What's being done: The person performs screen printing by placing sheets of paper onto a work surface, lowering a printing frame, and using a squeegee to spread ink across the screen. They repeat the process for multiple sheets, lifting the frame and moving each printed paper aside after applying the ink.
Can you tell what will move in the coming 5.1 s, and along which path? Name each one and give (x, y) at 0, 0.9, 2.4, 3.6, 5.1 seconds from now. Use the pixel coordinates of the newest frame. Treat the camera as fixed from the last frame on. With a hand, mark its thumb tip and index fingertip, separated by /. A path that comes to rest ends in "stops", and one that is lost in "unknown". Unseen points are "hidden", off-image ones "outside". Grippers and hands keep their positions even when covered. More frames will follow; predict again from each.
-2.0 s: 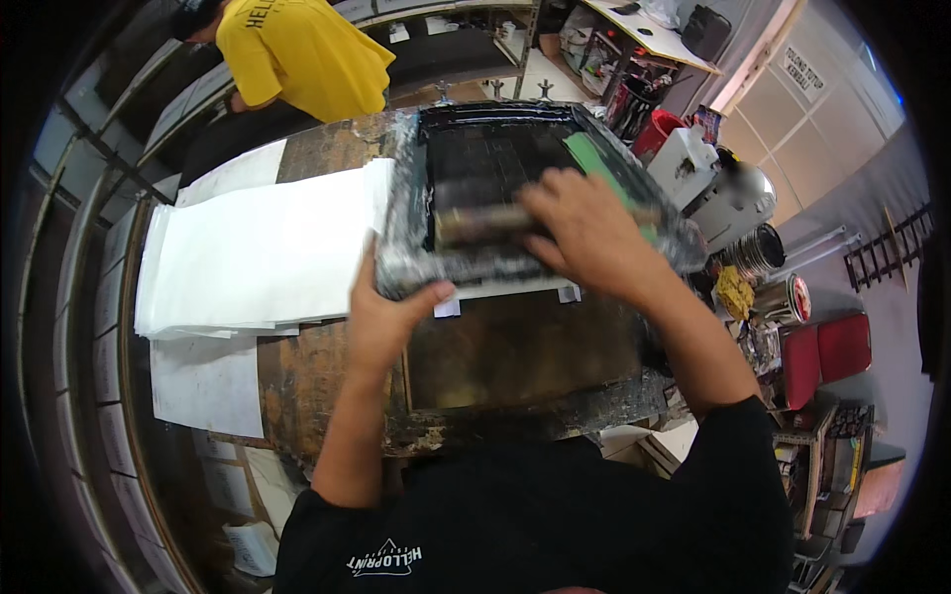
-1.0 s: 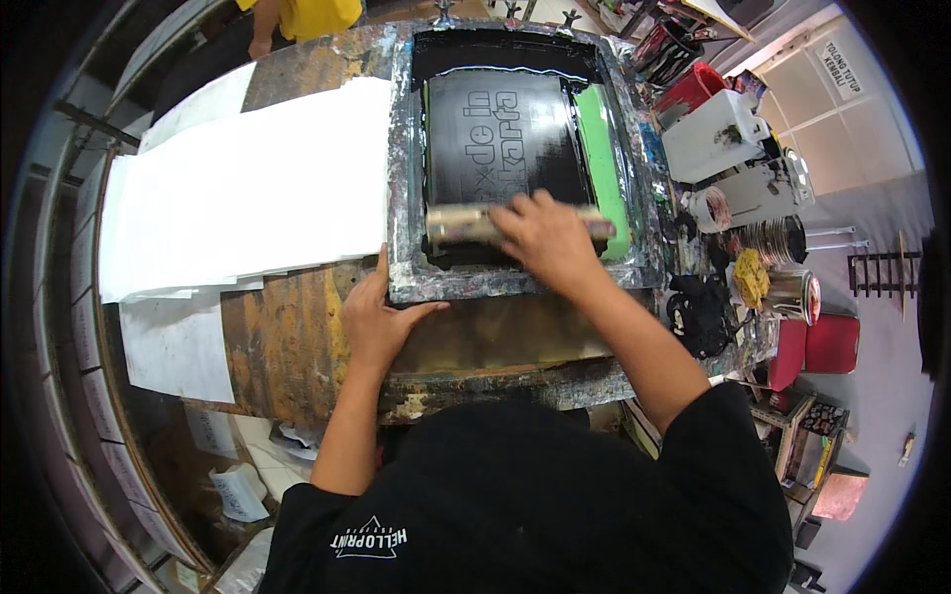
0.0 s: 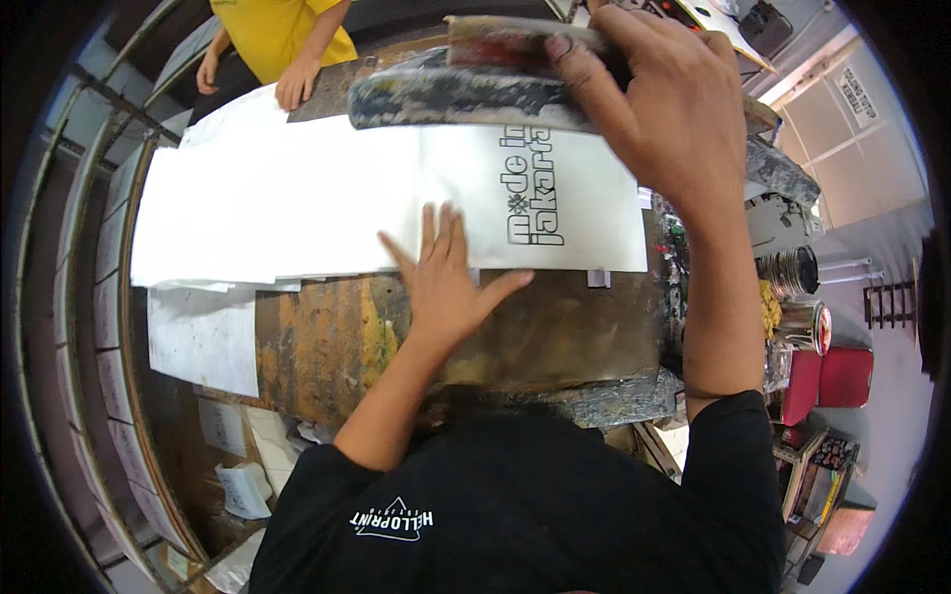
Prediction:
wooden-handled squeegee: (602, 56) (613, 43) (549, 171) (612, 56) hidden
ink-stained screen printing frame: (572, 101) (589, 90) (553, 182) (566, 96) (599, 74)
white paper sheet: (532, 193) (324, 189) hidden hidden hidden
white paper sheet: hidden (542, 195) hidden (508, 192) (223, 86)
left hand: (521, 276)/(448, 211) (573, 261)/(576, 235) (468, 321)/(415, 257) (508, 266)/(441, 223) (582, 249)/(574, 211)
right hand: (549, 45)/(600, 27) (537, 41)/(607, 43) (520, 182)/(530, 165) (590, 51)/(625, 36) outside/(621, 36)

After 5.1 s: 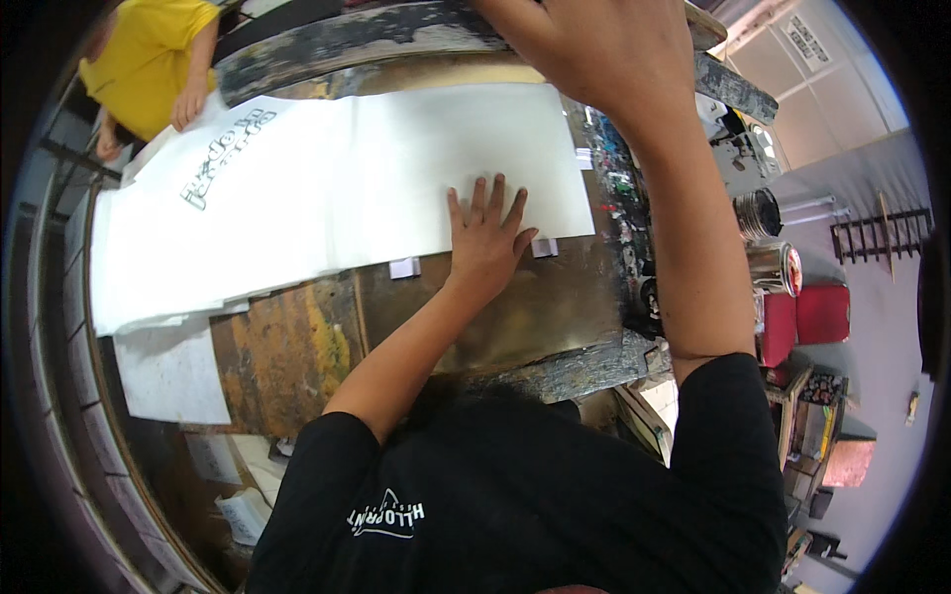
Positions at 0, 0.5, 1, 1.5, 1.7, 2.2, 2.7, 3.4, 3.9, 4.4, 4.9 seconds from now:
wooden-handled squeegee: hidden (484, 156) (471, 123) (497, 235) (508, 238) (524, 69) (524, 16) outside outside (501, 177) (496, 260)
ink-stained screen printing frame: (498, 33) (480, 158) (475, 161) (488, 159) (485, 147) (490, 75) (519, 56) (495, 24) (520, 35) (492, 36) (484, 159)
white paper sheet: (464, 166) hidden hidden hidden hidden (426, 182) (297, 205) (234, 197) (234, 197) (234, 197) hidden
white paper sheet: hidden hidden hidden hidden hidden hidden (510, 186) (466, 163) (467, 167) (468, 181) (468, 181)
left hand: (524, 221)/(510, 183) (426, 309)/(356, 247) (427, 318)/(359, 259) (420, 302)/(354, 247) (425, 282)/(353, 225) (460, 267)/(378, 217) (222, 234)/(184, 223) (512, 206)/(504, 184) (525, 227)/(522, 192) (442, 178)/(388, 142) (417, 312)/(363, 258)
right hand: outside (477, 167)/(461, 144) (442, 140)/(449, 120) (467, 258)/(479, 231) (469, 257)/(487, 229) (459, 80)/(509, 57) (416, 16)/(493, 7) outside outside outside/(507, 2) (472, 285)/(466, 252)

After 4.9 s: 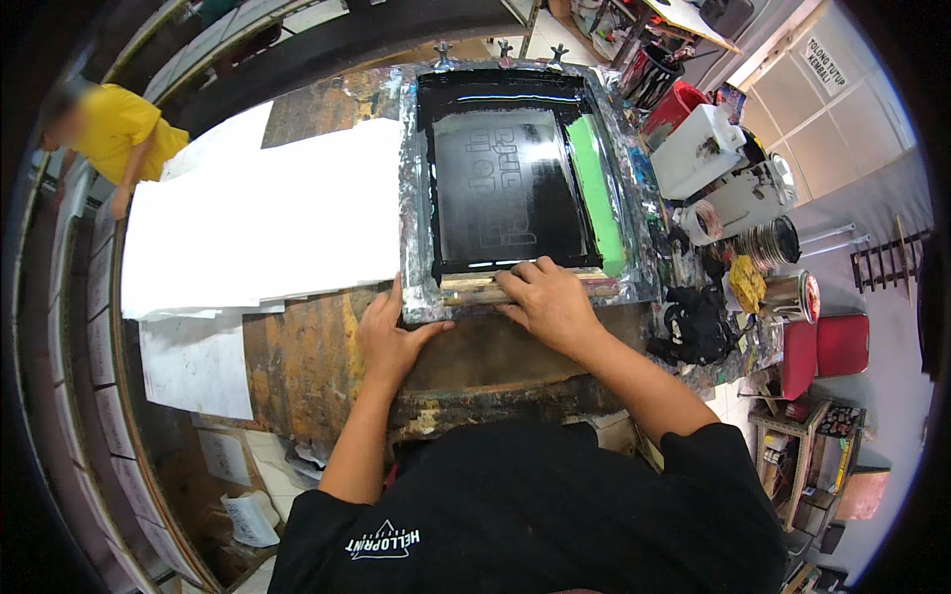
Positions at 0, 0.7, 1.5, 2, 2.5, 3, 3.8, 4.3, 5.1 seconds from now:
wooden-handled squeegee: (528, 282) (506, 110) (566, 80) (547, 16) (568, 31) (550, 13) (550, 203) (519, 222) (527, 226)
ink-stained screen printing frame: (520, 186) (513, 186) (544, 129) (523, 69) (544, 80) (526, 58) (528, 164) (516, 184) (518, 176)
white paper sheet: (509, 202) (509, 202) (509, 202) (485, 163) (288, 218) (288, 218) (288, 218) hidden hidden
white paper sheet: hidden hidden hidden (508, 248) (508, 248) (496, 192) hidden hidden hidden
left hand: (449, 328)/(400, 273) (443, 335)/(390, 281) (466, 279)/(404, 225) (451, 208)/(401, 181) (477, 247)/(470, 205) (553, 258)/(549, 221) (449, 274)/(381, 214) (452, 336)/(397, 279) (442, 321)/(395, 270)
right hand: (503, 304)/(500, 273) (475, 121)/(490, 107) (498, 78)/(542, 52) (493, 3)/(554, 30) (471, 16)/(560, 40) outside/(561, 27) (515, 227)/(522, 171) (501, 241)/(496, 211) (502, 239)/(512, 215)

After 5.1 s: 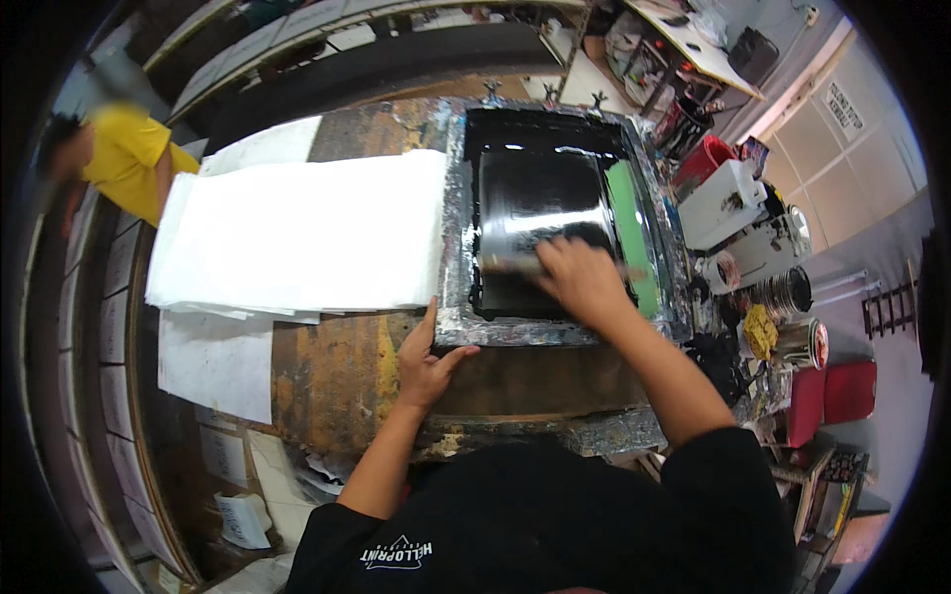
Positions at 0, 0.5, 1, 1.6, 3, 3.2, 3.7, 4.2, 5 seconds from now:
wooden-handled squeegee: (562, 267) (610, 168) (596, 75) (615, 91) (589, 241) (564, 317) (543, 178) (552, 203) (610, 125)
ink-stained screen printing frame: (557, 220) (585, 170) (571, 125) (605, 137) (566, 189) (551, 216) (551, 221) (553, 217) (586, 138)
white paper sheet: hidden (530, 259) (527, 202) (51, 329) (51, 329) (51, 329) hidden hidden hidden
white paper sheet: hidden hidden (540, 290) (542, 234) hidden hidden hidden hidden (538, 243)
left hand: (474, 350)/(433, 297) (507, 304)/(440, 250) (452, 239)/(418, 215) (580, 297)/(576, 262) (494, 304)/(427, 230) (491, 354)/(439, 290) (483, 370)/(433, 305) (480, 353)/(436, 296) (514, 328)/(456, 281)
right hand: (537, 277)/(549, 256) (561, 173)/(593, 151) (555, 72)/(593, 52) (529, 73)/(607, 104) (555, 264)/(570, 212) (541, 338)/(542, 312) (521, 193)/(525, 174) (524, 218)/(537, 201) (567, 137)/(606, 121)

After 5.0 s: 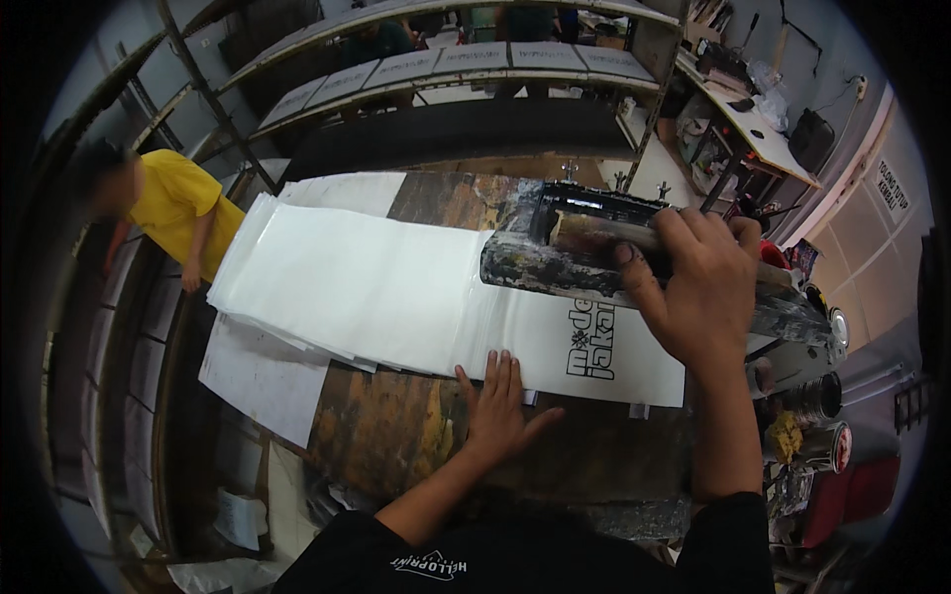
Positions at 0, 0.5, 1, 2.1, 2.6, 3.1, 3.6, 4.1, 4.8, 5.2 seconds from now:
wooden-handled squeegee: (669, 249) (674, 248) (675, 215) (596, 381) (609, 239) (619, 390) (678, 255) (682, 254) (677, 262) (678, 254)
ink-stained screen printing frame: (646, 260) (660, 279) (665, 255) (607, 324) (606, 322) (635, 321) (665, 277) (668, 280) stops
white paper sheet: (591, 339) (589, 328) (398, 301) (225, 331) (225, 331) hidden hidden hidden hidden hidden
white paper sheet: hidden hidden (621, 350) hidden hidden hidden (602, 346) (610, 352) (607, 346) (618, 358)
left hand: (555, 412)/(510, 360) (477, 322)/(481, 299) (387, 310)/(362, 267) (516, 441)/(482, 378) (520, 445)/(480, 375) (528, 404)/(486, 347) (549, 413)/(507, 357) (562, 377)/(527, 339) (480, 353)/(475, 327) (499, 346)/(497, 317)
right hand: (630, 258)/(666, 244) (621, 233)/(660, 221) (615, 197)/(662, 201) (573, 393)/(577, 368) (581, 242)/(595, 232) (582, 400)/(604, 377) (619, 258)/(659, 239) (621, 247)/(662, 232) (618, 257)/(658, 242) (615, 246)/(661, 235)

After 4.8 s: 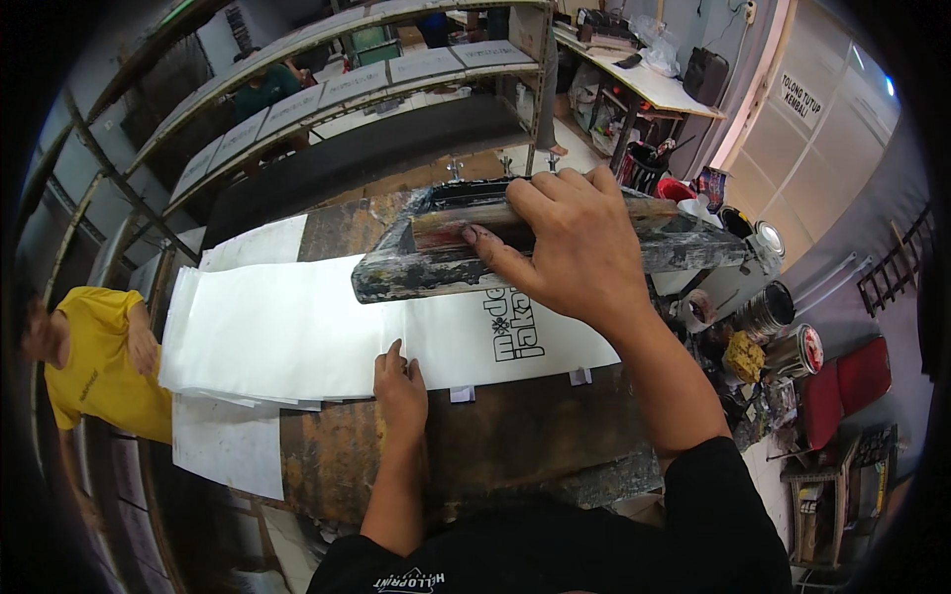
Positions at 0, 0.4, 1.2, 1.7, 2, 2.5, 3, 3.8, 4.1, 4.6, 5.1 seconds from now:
wooden-handled squeegee: (547, 224) (545, 216) (526, 176) (517, 177) (521, 182) (534, 387) (507, 222) (552, 258) (520, 191) (532, 189) (549, 341)
ink-stained screen printing frame: (538, 245) (539, 249) (524, 219) (520, 208) (526, 228) (523, 304) (522, 307) (536, 279) (503, 239) (520, 237) (531, 296)
white paper sheet: (513, 324) (516, 332) (181, 480) (181, 480) (181, 480) (181, 480) (181, 480) hidden hidden hidden hidden
white paper sheet: hidden hidden (507, 318) (511, 311) (502, 363) (502, 363) (502, 363) (502, 363) (500, 313) (392, 329) (323, 332)
left hand: (412, 365)/(400, 343) (426, 354)/(415, 327) (552, 364)/(547, 331) (559, 364)/(555, 335) (508, 328)/(462, 293) (472, 432)/(425, 380) (472, 443)/(420, 386) (435, 352)/(359, 305) (495, 385)/(435, 344) (307, 365)/(280, 346) (466, 399)/(423, 337)
right hand: (483, 237)/(524, 211) (478, 228)/(525, 204) (467, 172)/(536, 183) (465, 151)/(535, 166) (477, 181)/(531, 165) (517, 412)/(511, 385) (482, 230)/(491, 220) (493, 267)/(529, 237) (481, 210)/(527, 165) (465, 205)/(539, 196) (521, 359)/(517, 313)

